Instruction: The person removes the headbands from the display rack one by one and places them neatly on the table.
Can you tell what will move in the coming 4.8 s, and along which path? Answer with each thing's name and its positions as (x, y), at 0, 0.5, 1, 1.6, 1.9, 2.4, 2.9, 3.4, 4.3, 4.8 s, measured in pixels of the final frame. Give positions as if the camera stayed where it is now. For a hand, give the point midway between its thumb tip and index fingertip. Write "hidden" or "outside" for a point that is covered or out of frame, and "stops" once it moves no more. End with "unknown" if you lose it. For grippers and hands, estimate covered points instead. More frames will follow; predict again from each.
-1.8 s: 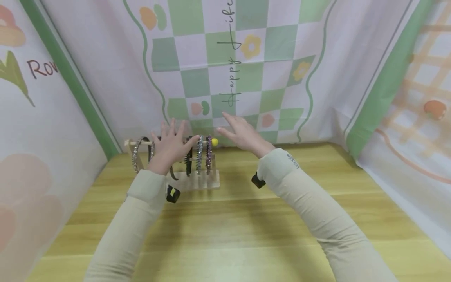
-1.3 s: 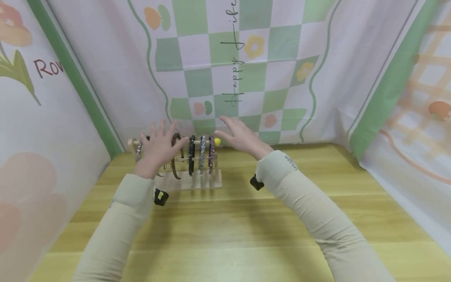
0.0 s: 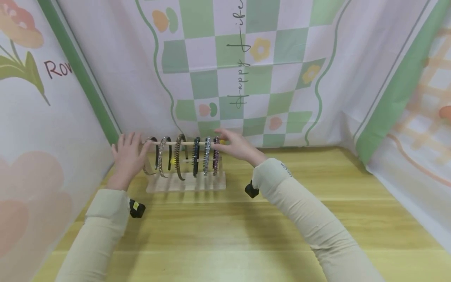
purple rhinestone toothed headband: (216, 157) (217, 156) (218, 155) (219, 151) (220, 147) (222, 144) (224, 145) (225, 147) (226, 146) (228, 145)
right hand: (222, 137) (221, 144) (221, 142) (223, 137) (226, 132) (231, 130) (233, 130) (234, 132) (238, 130) (241, 130)

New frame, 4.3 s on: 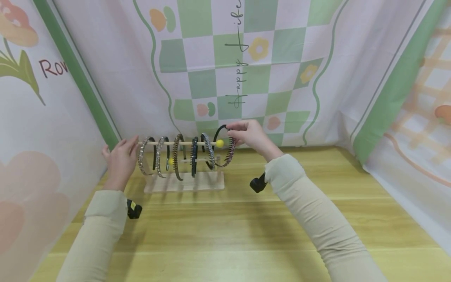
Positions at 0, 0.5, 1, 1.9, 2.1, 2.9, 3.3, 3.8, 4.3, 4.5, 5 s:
purple rhinestone toothed headband: (225, 146) (226, 145) (231, 142) (244, 141) (247, 143) (253, 153) (253, 158) (252, 162) (249, 163) (247, 165) (246, 167)
right hand: (236, 130) (239, 129) (247, 126) (263, 127) (266, 130) (273, 143) (273, 149) (270, 155) (269, 161) (267, 164) (265, 171)

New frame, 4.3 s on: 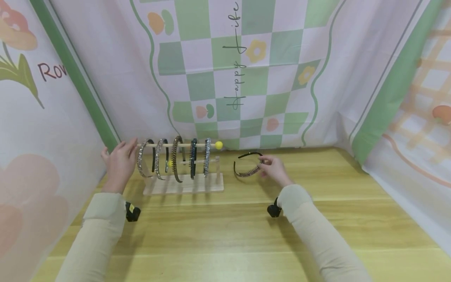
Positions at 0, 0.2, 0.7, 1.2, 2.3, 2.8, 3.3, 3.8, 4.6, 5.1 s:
right hand: (267, 162) (266, 165) (264, 172) (263, 174) (261, 162) (254, 143) (245, 131) (232, 130) (216, 142) (212, 146)

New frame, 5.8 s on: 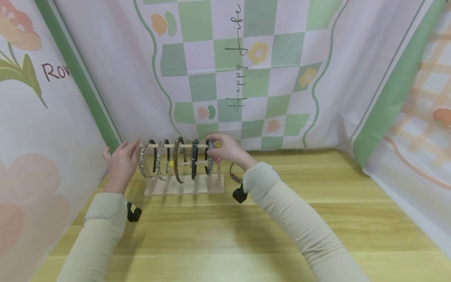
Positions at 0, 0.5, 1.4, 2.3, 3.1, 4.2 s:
silver-blue rhinestone toothed headband: (210, 158) (212, 155) (217, 151) (234, 143) (258, 145) (281, 156)
right hand: (216, 145) (220, 142) (227, 137) (249, 130) (276, 132) (299, 145)

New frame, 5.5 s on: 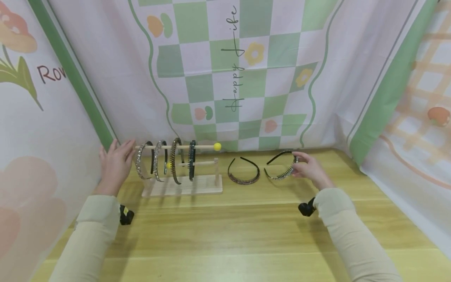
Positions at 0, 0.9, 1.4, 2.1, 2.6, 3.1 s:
right hand: (303, 159) (299, 181) (299, 169) (272, 130) (247, 122) (224, 123)

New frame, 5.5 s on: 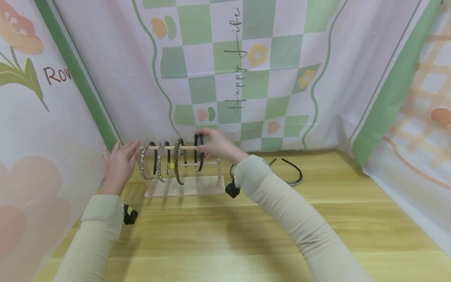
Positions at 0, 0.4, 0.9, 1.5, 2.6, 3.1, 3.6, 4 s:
dark green toothed headband: (200, 153) (206, 145) (216, 138) (239, 132) (300, 134) (316, 144) (321, 152) (325, 161)
right hand: (205, 141) (213, 134) (225, 127) (251, 121) (316, 124) (332, 133) (340, 143) (345, 155)

